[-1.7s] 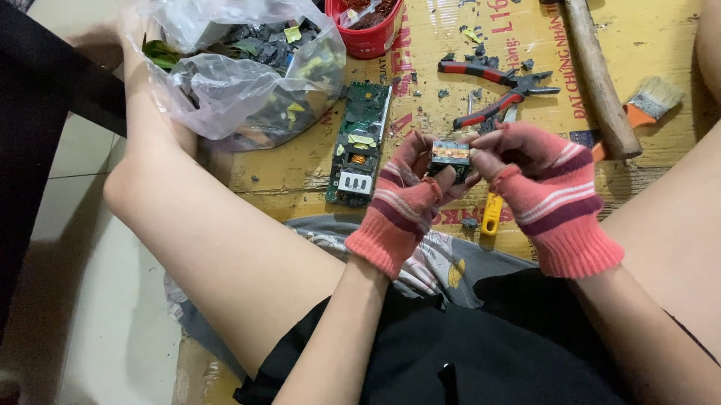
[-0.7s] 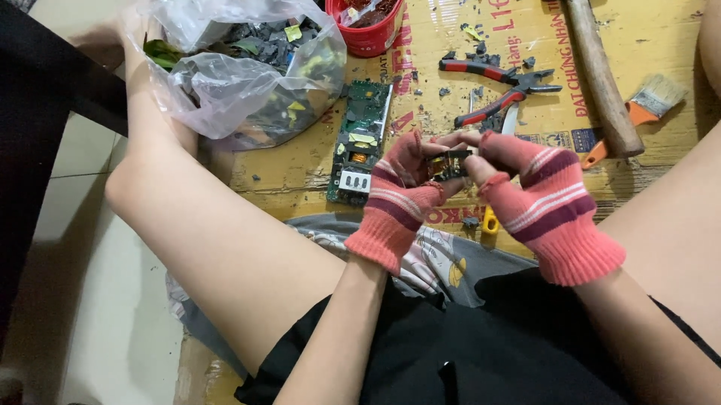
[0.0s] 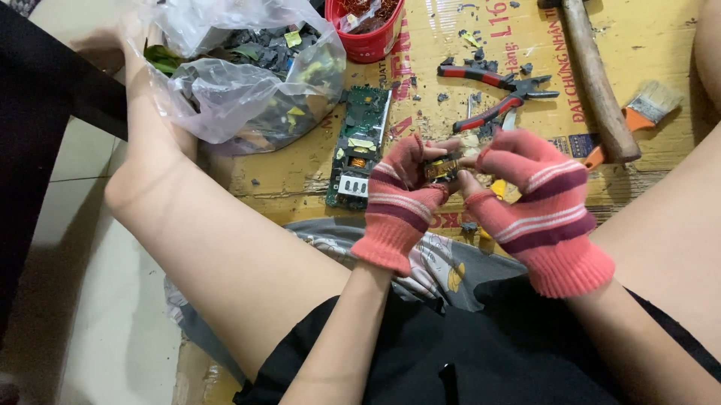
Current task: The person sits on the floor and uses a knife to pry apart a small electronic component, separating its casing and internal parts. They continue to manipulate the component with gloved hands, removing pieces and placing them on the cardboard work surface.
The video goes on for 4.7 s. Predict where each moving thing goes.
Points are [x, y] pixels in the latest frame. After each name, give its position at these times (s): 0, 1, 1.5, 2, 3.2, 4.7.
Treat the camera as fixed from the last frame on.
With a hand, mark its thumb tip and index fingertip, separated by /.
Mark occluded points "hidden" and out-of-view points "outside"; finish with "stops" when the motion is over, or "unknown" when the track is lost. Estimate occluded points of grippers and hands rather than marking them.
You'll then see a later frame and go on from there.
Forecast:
small black transformer with copper winding: [442, 170] [447, 178] [442, 177] [445, 177] [466, 178] [481, 162]
thin copper strip: hidden hidden hidden hidden [485, 158] [530, 127]
left hand: [455, 185]/[438, 158] [459, 189]/[454, 161] [466, 191]/[442, 164] [455, 194]/[447, 165] [461, 186]/[463, 155] [477, 188]/[476, 152]
right hand: [465, 180]/[470, 165] [477, 179]/[472, 175] [482, 157]/[473, 163] [475, 177]/[477, 173] [479, 164]/[476, 173] [516, 144]/[515, 150]

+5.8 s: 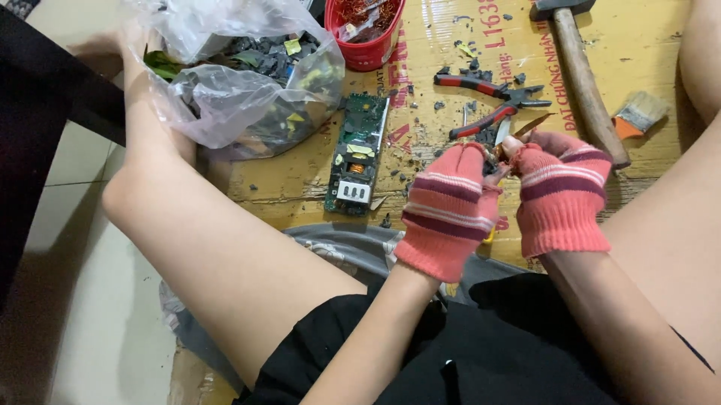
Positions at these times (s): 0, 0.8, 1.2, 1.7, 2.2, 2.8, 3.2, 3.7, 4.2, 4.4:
small black transformer with copper winding: [491, 165] [357, 164] [360, 159] [461, 162] [470, 171] [463, 175] [464, 176] [469, 171] [456, 174] [458, 171]
left hand: [503, 166]/[488, 149] [367, 164]/[363, 162] [371, 162]/[361, 148] [474, 179]/[456, 146] [481, 193]/[480, 153] [471, 194]/[467, 156] [472, 190]/[475, 154] [482, 179]/[472, 147] [452, 163]/[440, 165] [448, 151]/[445, 165]
right hand: [513, 143]/[518, 145] [433, 4]/[386, 4] [402, 19]/[398, 29] [461, 167]/[471, 152] [493, 178]/[492, 158] [482, 187]/[488, 164] [479, 168]/[485, 171] [496, 165]/[495, 165] [462, 183]/[463, 173] [477, 170]/[474, 162]

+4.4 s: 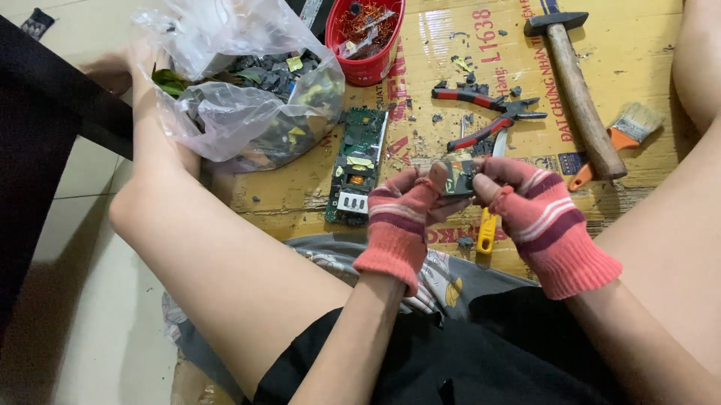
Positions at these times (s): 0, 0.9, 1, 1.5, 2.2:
small black transformer with copper winding: [456, 178] [443, 174] [426, 169] [419, 171] [411, 171]
knife with yellow handle: [490, 210] [490, 210] [490, 210] [469, 209] [490, 201]
left hand: [446, 158]/[444, 171] [449, 177]/[443, 163] [415, 173]/[421, 160] [401, 171]/[407, 162] [401, 172]/[405, 157]
right hand: [475, 176]/[472, 169] [483, 168]/[477, 166] [491, 186]/[507, 183] [488, 192]/[487, 187] [474, 220]/[494, 223]

